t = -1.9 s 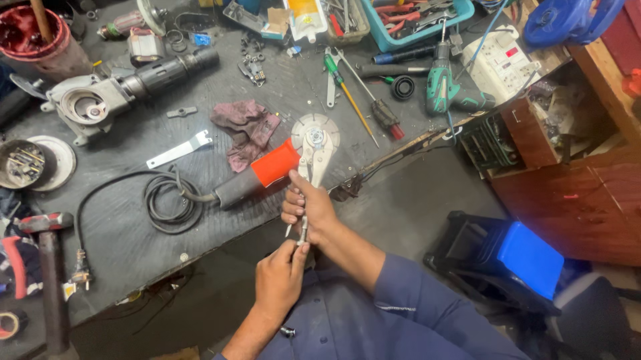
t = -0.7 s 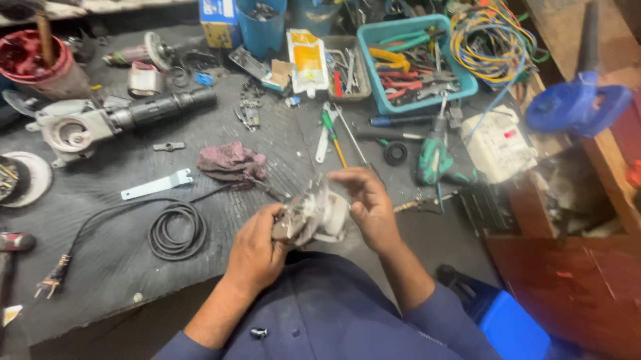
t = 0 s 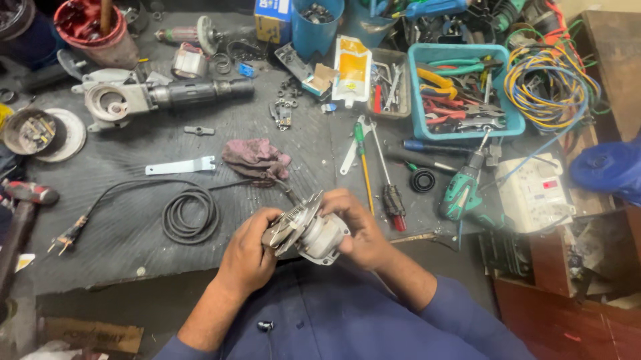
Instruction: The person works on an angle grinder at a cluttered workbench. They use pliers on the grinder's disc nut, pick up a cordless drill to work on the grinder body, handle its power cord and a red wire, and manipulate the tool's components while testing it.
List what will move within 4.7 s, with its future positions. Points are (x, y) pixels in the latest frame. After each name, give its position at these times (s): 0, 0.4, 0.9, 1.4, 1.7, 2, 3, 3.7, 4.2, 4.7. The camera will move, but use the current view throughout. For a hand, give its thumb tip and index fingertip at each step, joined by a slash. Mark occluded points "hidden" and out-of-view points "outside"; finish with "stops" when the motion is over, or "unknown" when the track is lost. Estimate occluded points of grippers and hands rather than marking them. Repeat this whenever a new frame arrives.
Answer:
orange angle grinder: (322, 236) (302, 257) (289, 251) (268, 273) (285, 269) (280, 258) (293, 204) (267, 198) (265, 194) (249, 187)
silver locking pliers: (285, 228) (264, 264) (266, 290) (243, 328) (241, 333) (213, 346) (283, 231) (273, 185) (276, 184) (251, 191)
segmented cutting disc: (301, 222) (275, 250) (272, 295) (233, 337) (247, 316) (237, 299) (337, 224) (324, 202) (325, 197) (331, 193)
silver disc lock nut: hidden hidden hidden hidden hidden hidden (334, 226) (322, 203) (322, 195) (322, 195)
dark grey grinder rear cover: hidden hidden hidden (275, 236) (299, 223) (300, 216) (250, 194) (229, 182) stops
left hand: (272, 237)/(279, 216) (266, 279)/(261, 254) (268, 288)/(254, 290) (261, 292)/(245, 302) (258, 318)/(253, 318) outside/(215, 329) (261, 238)/(242, 219) (234, 142)/(229, 147) (253, 157)/(277, 123) (219, 204)/(248, 169)
right hand: (334, 244)/(323, 216) (317, 275)/(296, 238) (288, 322)/(282, 278) (243, 339)/(246, 314) (262, 325)/(256, 308) (246, 312)/(248, 297) (324, 230)/(346, 190) (349, 201)/(370, 175) (307, 212)/(348, 174) (287, 211)/(282, 185)

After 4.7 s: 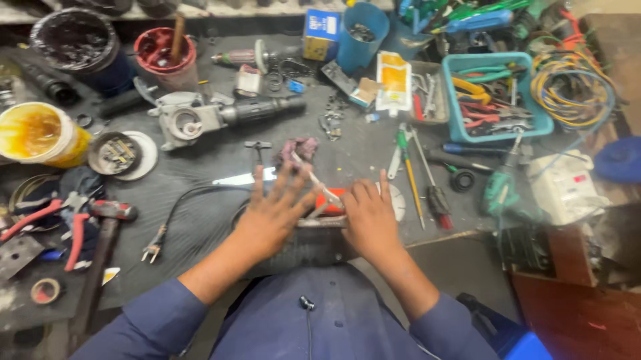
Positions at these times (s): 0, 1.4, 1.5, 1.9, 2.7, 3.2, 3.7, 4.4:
orange angle grinder: (329, 202) (404, 189) (404, 189) (369, 189) (340, 199) stops
silver locking pliers: (319, 205) (197, 161) stops
segmented cutting disc: (389, 204) (385, 204) (385, 204) (381, 203) (417, 183) (417, 182) (389, 163) (368, 130)
silver disc lock nut: (379, 206) (379, 206) (380, 203) (376, 204) (341, 186) hidden hidden hidden
round metal backing flange: hidden hidden hidden hidden (378, 205) (378, 205) (351, 153) hidden
left hand: (290, 218)/(319, 186) (364, 217)/(369, 194) (378, 218)/(387, 191) (374, 221)/(377, 193) (365, 196)/(365, 176) (377, 218)/(377, 198) (356, 160)/(350, 145) (367, 124)/(375, 110)
right hand: (347, 222)/(342, 198) (401, 209)/(409, 187) (401, 205)/(405, 190) (385, 222)/(383, 205) (419, 201)/(417, 185) (422, 199)/(421, 184) (390, 175)/(393, 154) (368, 145)/(378, 121)

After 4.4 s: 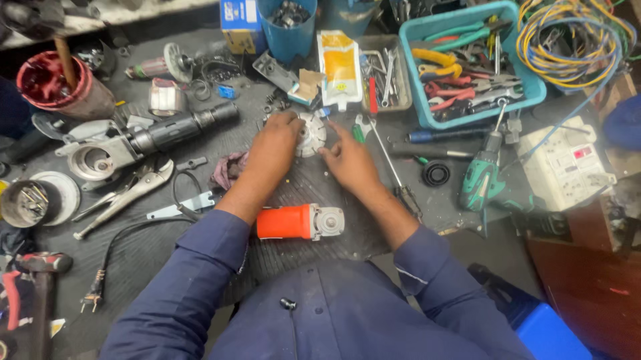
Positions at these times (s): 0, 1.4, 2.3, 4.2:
black power cord with plug: (150, 224) (150, 224) (178, 250) (237, 178)
left hand: (305, 129)/(311, 111) (142, 274)/(96, 251) (167, 260)/(124, 227) (364, 98)/(358, 55)
right hand: (316, 149)/(325, 119) (345, 226)/(391, 195) (154, 195)/(157, 178) (408, 241)/(412, 232)

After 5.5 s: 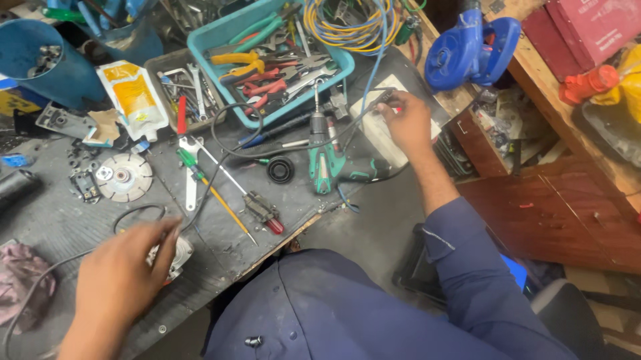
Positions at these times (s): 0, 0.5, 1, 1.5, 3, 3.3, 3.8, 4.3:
orange angle grinder: (172, 260) (172, 260) (172, 260) (158, 267) (170, 264) (157, 274) (143, 282) (143, 282)
black power cord with plug: (232, 152) (158, 212) (145, 220) (145, 220) (145, 220) (145, 220) (167, 211) (173, 200)
left hand: (173, 237)/(171, 225) (53, 337)/(47, 323) (89, 349)/(71, 348) (94, 353)/(81, 339) (89, 334)/(105, 328) (111, 319)/(122, 326) (59, 332)/(62, 340) (101, 341)/(97, 343)
right hand: (377, 104)/(383, 91) (371, 107)/(381, 96) (150, 337)/(119, 319) (125, 333)/(108, 293) (125, 334)/(106, 297) (121, 344)/(85, 325) (361, 105)/(382, 90) (378, 80)/(386, 76)

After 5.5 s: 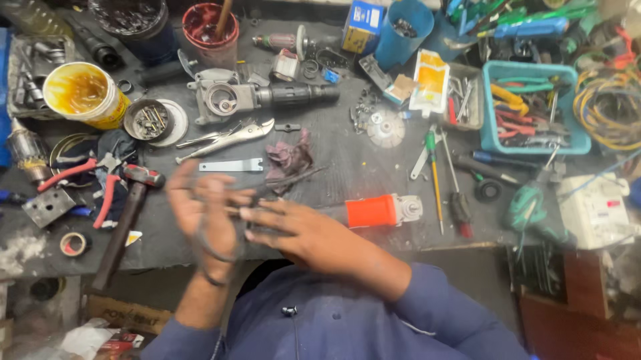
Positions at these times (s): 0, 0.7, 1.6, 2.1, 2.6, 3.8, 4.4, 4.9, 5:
orange angle grinder: (371, 211) (364, 216) (377, 215) (377, 215) (367, 213) (398, 219) stops
black power cord with plug: (228, 215) (267, 174) (262, 198) stops
green cordless drill: (527, 205) (527, 205) (527, 205) (526, 203) (501, 192) (226, 279) (259, 266) (247, 252) (248, 248)
dark grey grinder rear cover: (330, 214) (327, 219) (329, 217) (329, 217) (329, 217) (360, 230) (354, 234) stops
left hand: (216, 184)/(193, 162) (251, 226)/(281, 204) (347, 205)/(351, 168) (371, 226)/(372, 184) (435, 250)/(446, 198) (243, 299)/(227, 283) (258, 275)/(266, 238) (247, 276)/(270, 228) (254, 272)/(268, 227)
right hand: (283, 250)/(256, 235) (359, 239)/(358, 198) (438, 218)/(450, 209) (498, 215)/(555, 188) (488, 216)/(515, 173) (346, 245)/(352, 219) (340, 242)/(346, 217) (336, 241)/(341, 216) (337, 240)/(341, 215)

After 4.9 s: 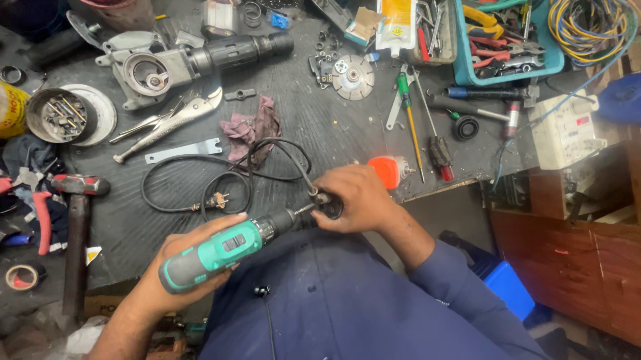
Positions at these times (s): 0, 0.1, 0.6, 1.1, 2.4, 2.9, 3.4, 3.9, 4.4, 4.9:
orange angle grinder: (377, 177) (378, 176) (379, 176) (379, 173) (345, 185) (351, 179) (347, 180) (347, 181) (341, 174) (335, 156)
black power cord with plug: (226, 180) (226, 180) (226, 180) (226, 180) (226, 180) (226, 180) (226, 180) (220, 140) (216, 156) (216, 156)
green cordless drill: (220, 250) (219, 247) (227, 264) (245, 265) (175, 239) (116, 211) (151, 204) stops
dark grey grinder rear cover: (330, 203) (330, 204) (332, 200) (325, 198) (307, 201) (312, 183) (318, 178) (256, 189) (254, 175) (254, 175)
left hand: (227, 273)/(240, 218) (233, 268)/(238, 217) (241, 282)/(240, 234) (246, 278)/(257, 228) (188, 265)/(192, 216) (129, 251)/(94, 204) (305, 216)/(304, 169) (237, 213)/(246, 166) (287, 214)/(290, 192) (290, 185)/(287, 167)
right hand: (316, 214)/(317, 187) (317, 213)/(316, 187) (321, 217)/(312, 173) (317, 217)/(305, 172) (336, 206)/(324, 173) (338, 198)/(329, 162) (346, 199)/(341, 161) (351, 200)/(344, 165) (331, 214)/(337, 157) (333, 179)/(329, 144)

